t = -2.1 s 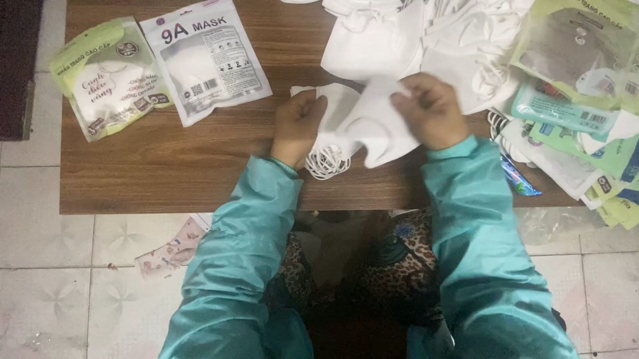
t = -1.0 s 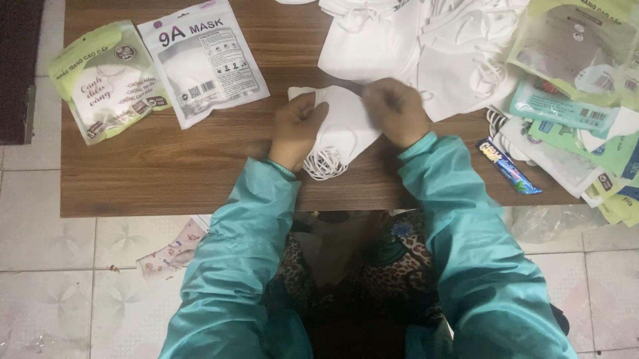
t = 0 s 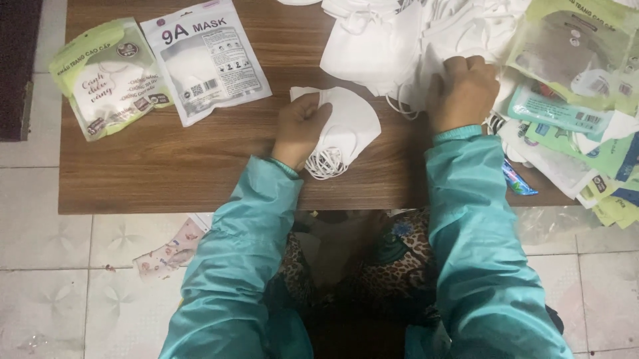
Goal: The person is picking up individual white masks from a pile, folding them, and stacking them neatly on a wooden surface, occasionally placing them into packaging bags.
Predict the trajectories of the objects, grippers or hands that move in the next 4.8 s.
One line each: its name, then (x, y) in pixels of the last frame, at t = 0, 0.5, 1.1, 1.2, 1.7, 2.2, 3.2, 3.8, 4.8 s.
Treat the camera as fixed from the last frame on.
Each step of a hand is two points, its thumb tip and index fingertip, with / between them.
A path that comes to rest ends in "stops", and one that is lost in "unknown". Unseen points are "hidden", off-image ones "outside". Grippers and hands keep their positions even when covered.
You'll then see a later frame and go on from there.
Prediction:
stack of white masks: (341, 126) (338, 126) (339, 126) (337, 127) (328, 140) (330, 141) (337, 130) (341, 127) (291, 80)
white folded mask: (439, 75) (389, 109) (390, 106) (392, 98) (370, 102) (351, 115) (347, 117) hidden hidden
left hand: (328, 106)/(333, 99) (328, 103)/(330, 98) (326, 100)/(326, 92) (320, 107)/(313, 77) (319, 105)/(324, 91) (323, 96)/(323, 93) (317, 99)/(319, 92) (330, 97)/(332, 94) (245, 66)/(246, 63)
right hand: (438, 78)/(450, 71) (414, 88)/(418, 76) (415, 91)/(414, 80) (417, 84)/(420, 77) (394, 87)/(397, 81) (365, 104)/(368, 99) (368, 112)/(372, 102) (359, 119)/(364, 109) (323, 144)/(327, 104)

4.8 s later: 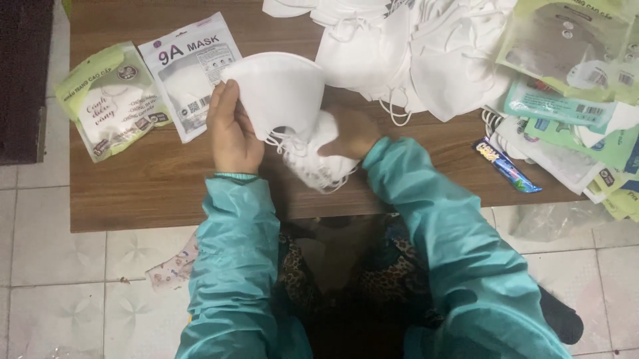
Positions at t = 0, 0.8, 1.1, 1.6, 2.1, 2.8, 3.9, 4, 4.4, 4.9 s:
stack of white masks: (280, 95) (306, 118) (305, 117) (304, 118) (306, 114) (325, 133) (325, 124) (324, 123) (311, 116) (328, 128)
bundle of white masks: (321, 155) (385, 90) stops
white folded mask: hidden hidden hidden (393, 91) (368, 113) (336, 136) hidden hidden hidden hidden
white folded mask: hidden hidden hidden hidden hidden hidden hidden (394, 90) (355, 118) (334, 128)
left hand: (233, 84)/(234, 81) (279, 96)/(281, 92) (278, 96)/(280, 92) (280, 97)/(283, 93) (288, 99)/(290, 94) (313, 109)/(317, 103) (306, 107)/(308, 100) (304, 106)/(307, 99) (295, 100)/(296, 94) (308, 104)/(308, 97)
right hand: (318, 154)/(321, 113) (404, 96)/(423, 49) (409, 87)/(419, 71) (411, 82)/(409, 65) (387, 88)/(383, 84) (343, 110)/(339, 105) (409, 91)/(416, 56) (407, 83)/(410, 69) (375, 95)/(374, 84) (345, 105)/(343, 99)

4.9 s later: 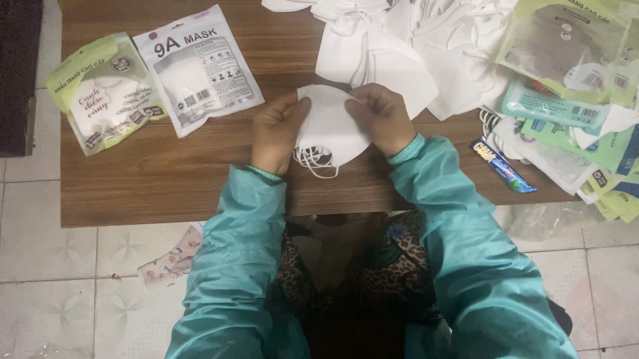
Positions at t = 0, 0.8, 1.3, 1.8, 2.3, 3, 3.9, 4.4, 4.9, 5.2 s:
stack of white masks: (327, 125) (324, 120) (322, 120) (312, 117) (327, 129) (328, 124) (321, 122) (326, 130) stops
white folded mask: hidden hidden (391, 82) (353, 122) (332, 129) hidden hidden hidden hidden hidden
white folded mask: hidden hidden hidden hidden hidden hidden (382, 88) (336, 129) (333, 130) hidden
right hand: (345, 102)/(343, 96) (389, 98)/(416, 53) (397, 90)/(411, 59) (358, 111)/(360, 102) (336, 116)/(339, 111) (370, 88)/(379, 73) (400, 77)/(400, 69) (346, 117)/(344, 112) (337, 113)/(337, 109) (344, 105)/(345, 99)

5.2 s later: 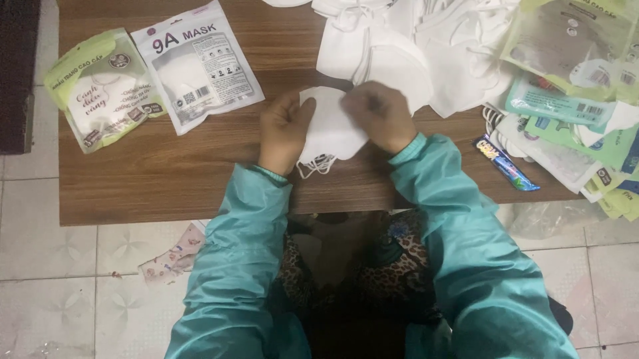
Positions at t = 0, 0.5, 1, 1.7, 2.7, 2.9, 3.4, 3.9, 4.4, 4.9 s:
stack of white masks: (329, 126) (328, 124) (322, 120) (318, 121) (330, 132) (329, 130) (331, 129) (339, 134) (332, 130) (323, 128)
white folded mask: hidden hidden (376, 86) (368, 121) (336, 133) (333, 128) hidden hidden hidden hidden
left hand: (309, 97)/(312, 90) (309, 101)/(310, 90) (302, 98)/(305, 87) (296, 93)/(297, 86) (310, 101)/(316, 94) (309, 101)/(315, 93) (308, 95)/(319, 86) (335, 116)/(321, 71) (316, 110)/(326, 107) (308, 111)/(319, 99)
right hand: (344, 102)/(345, 95) (394, 96)/(406, 68) (393, 78)/(393, 66) (369, 112)/(365, 106) (344, 114)/(345, 109) (342, 107)/(348, 101) (342, 109)/(350, 100) (346, 113)/(356, 105) (386, 83)/(401, 57) (406, 78)/(409, 64)

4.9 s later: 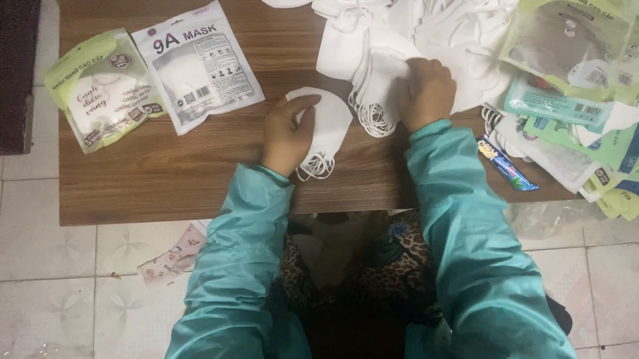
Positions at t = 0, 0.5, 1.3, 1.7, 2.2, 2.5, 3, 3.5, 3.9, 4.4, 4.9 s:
stack of white masks: (323, 128) (325, 135) (328, 130) (323, 127) (318, 135) (332, 132) (331, 132) (334, 127) (334, 130) (316, 125) (313, 144)
bundle of white masks: (382, 87) (382, 87) (382, 87) (382, 87) (382, 87) (382, 87) (382, 87) (382, 87) (382, 87) (360, 89) (295, 137)
white folded mask: (391, 82) (349, 128) hidden hidden hidden hidden hidden hidden hidden hidden hidden
white folded mask: hidden hidden hidden (381, 85) (349, 115) (338, 124) hidden hidden hidden hidden hidden
left hand: (308, 111)/(319, 98) (326, 99)/(326, 97) (317, 104)/(324, 115) (312, 102)/(320, 114) (309, 100)/(317, 98) (308, 94)/(325, 110) (319, 102)/(322, 103) (313, 104)/(300, 69) (311, 106)/(316, 84) (296, 105)/(307, 93) (307, 91)/(317, 90)
right hand: (405, 78)/(408, 64) (359, 108)/(352, 100) (401, 89)/(405, 72) (403, 73)/(404, 64) (369, 89)/(371, 85) (355, 98)/(352, 89) (348, 102)/(344, 90) (364, 90)/(368, 74) (396, 96)/(404, 68) (395, 78)/(416, 51) (350, 125)/(355, 91)

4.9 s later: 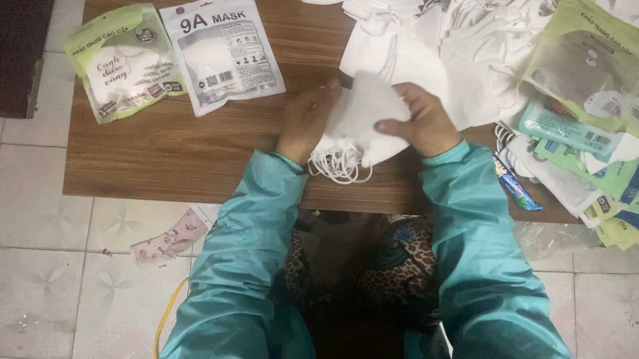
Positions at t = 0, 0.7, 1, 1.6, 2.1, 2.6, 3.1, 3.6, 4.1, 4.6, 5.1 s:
stack of white masks: (334, 140) (333, 132) (340, 117) (351, 114) (352, 136) (353, 118) (346, 120) (343, 119) (344, 123) (349, 124) (351, 125)
left hand: (336, 87)/(345, 87) (319, 99)/(301, 70) (316, 80)/(317, 87) (329, 79)/(328, 83) (311, 77)/(333, 71) (333, 81)/(332, 93) (340, 79)/(343, 104) (337, 75)/(336, 99) (336, 80)/(340, 101) (338, 77)/(342, 96) (333, 77)/(343, 95)
right hand: (373, 125)/(382, 93) (343, 134)/(350, 87) (349, 134)/(355, 96) (349, 127)/(357, 98) (359, 136)/(366, 88) (379, 104)/(387, 70) (376, 117)/(383, 70) (381, 115)/(388, 77) (383, 110)/(368, 106) (371, 119)/(390, 68) (379, 109)/(371, 97)

